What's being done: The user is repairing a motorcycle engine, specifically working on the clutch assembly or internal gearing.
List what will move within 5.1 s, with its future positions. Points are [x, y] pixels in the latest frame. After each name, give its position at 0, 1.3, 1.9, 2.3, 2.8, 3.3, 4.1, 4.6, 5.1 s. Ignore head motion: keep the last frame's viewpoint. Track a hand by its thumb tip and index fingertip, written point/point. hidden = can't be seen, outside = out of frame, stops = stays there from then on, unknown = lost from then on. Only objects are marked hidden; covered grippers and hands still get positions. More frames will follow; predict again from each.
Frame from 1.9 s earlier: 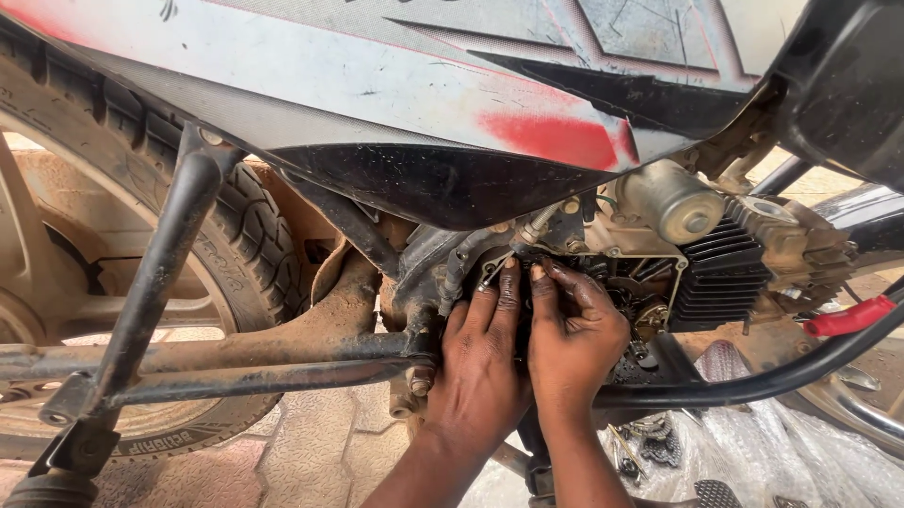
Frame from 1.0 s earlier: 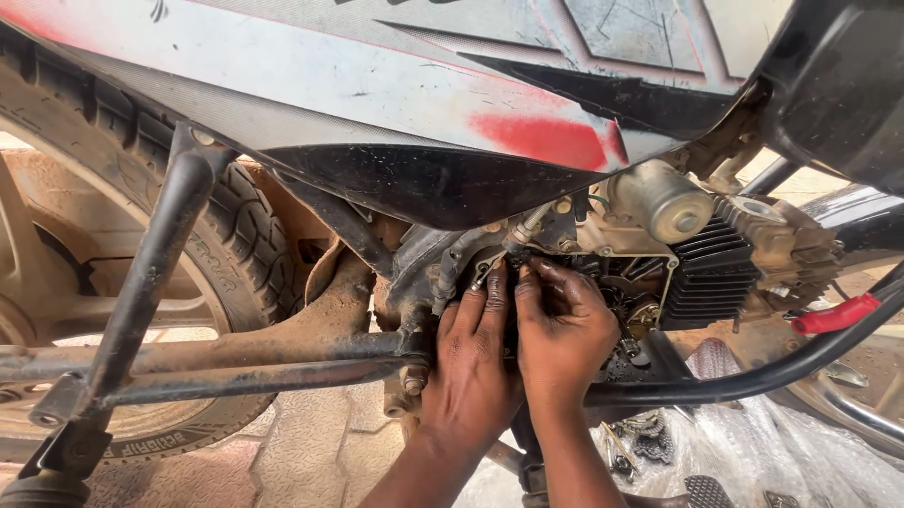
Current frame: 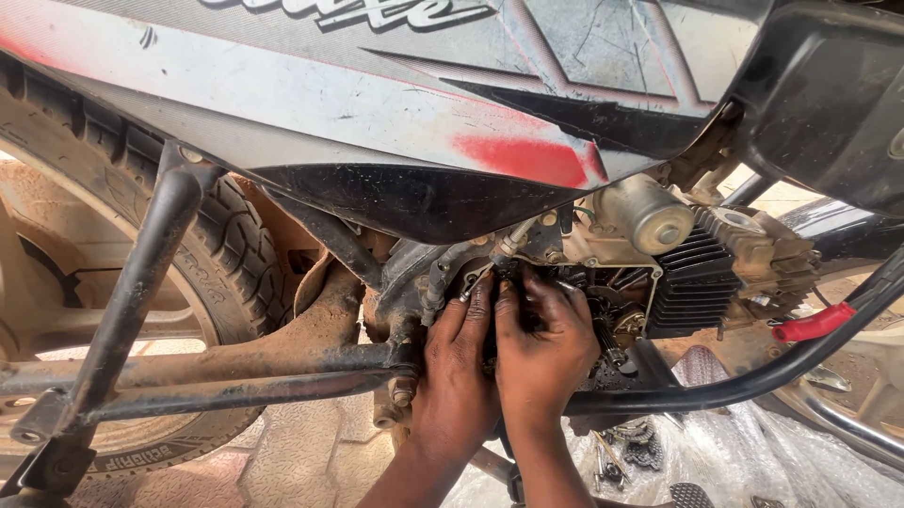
small dark metal gear part: [504, 270] [498, 286] [504, 291] [505, 282] [505, 281] [493, 279] [501, 275] stops
left hand: [501, 347]/[482, 275] [498, 373]/[475, 306] [484, 369]/[479, 293] [483, 366]/[474, 299] [492, 358]/[486, 283] [475, 367]/[474, 289] [481, 364]/[477, 299] [494, 349]/[489, 275] [491, 350]/[488, 274]
right hand: [511, 290]/[524, 274] [502, 298]/[519, 288] [499, 312]/[527, 301] [498, 307]/[521, 294] [499, 305]/[514, 290] [497, 295]/[513, 294] [501, 298]/[515, 293] [508, 295]/[515, 291] [505, 294]/[515, 284]

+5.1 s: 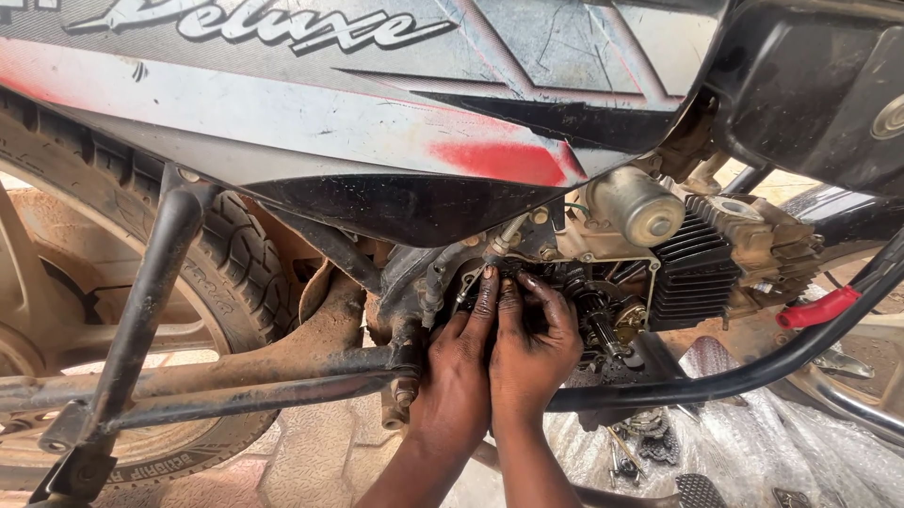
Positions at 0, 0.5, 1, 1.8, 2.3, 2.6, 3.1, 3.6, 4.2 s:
left hand: [497, 344]/[490, 271] [488, 345]/[486, 270] [482, 338]/[488, 272] [494, 333]/[492, 279] [489, 295]/[480, 279] [495, 292]/[484, 278] [496, 287]/[491, 289] [496, 293]/[490, 280] [505, 286]/[497, 278]
right hand: [508, 290]/[518, 279] [509, 287]/[516, 277] [514, 286]/[520, 277] [518, 284]/[529, 275] [513, 292]/[518, 278] [516, 285]/[520, 275] [521, 287]/[525, 276] [524, 303]/[529, 287] [531, 313]/[523, 284]

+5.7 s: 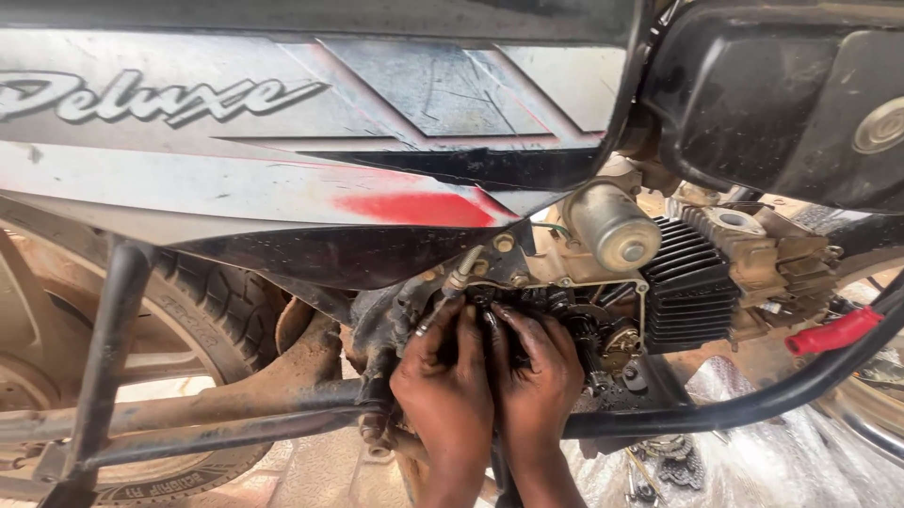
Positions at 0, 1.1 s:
left hand: [468, 315]/[459, 304] [459, 332]/[457, 308]
right hand: [499, 324]/[502, 306] [492, 306]/[505, 306]

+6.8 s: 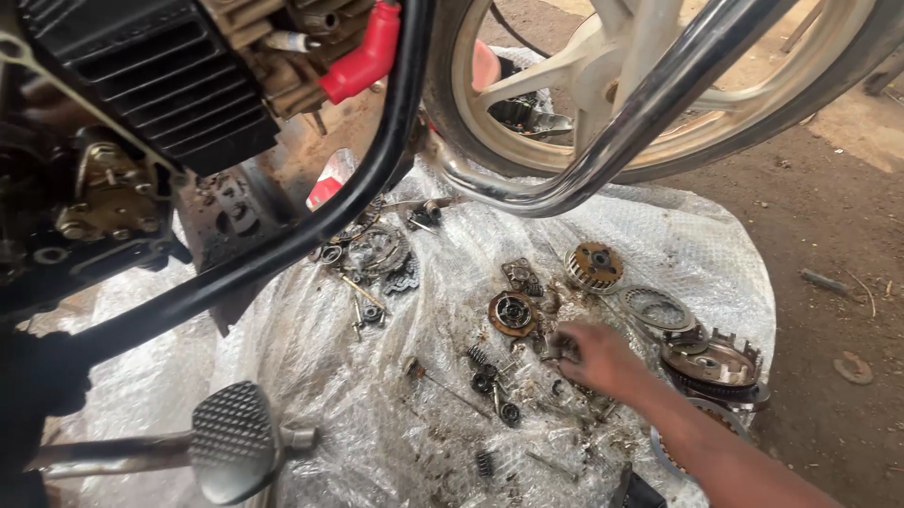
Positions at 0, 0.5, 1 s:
right hand: [555, 366]/[558, 352] [585, 369]/[576, 350] unknown

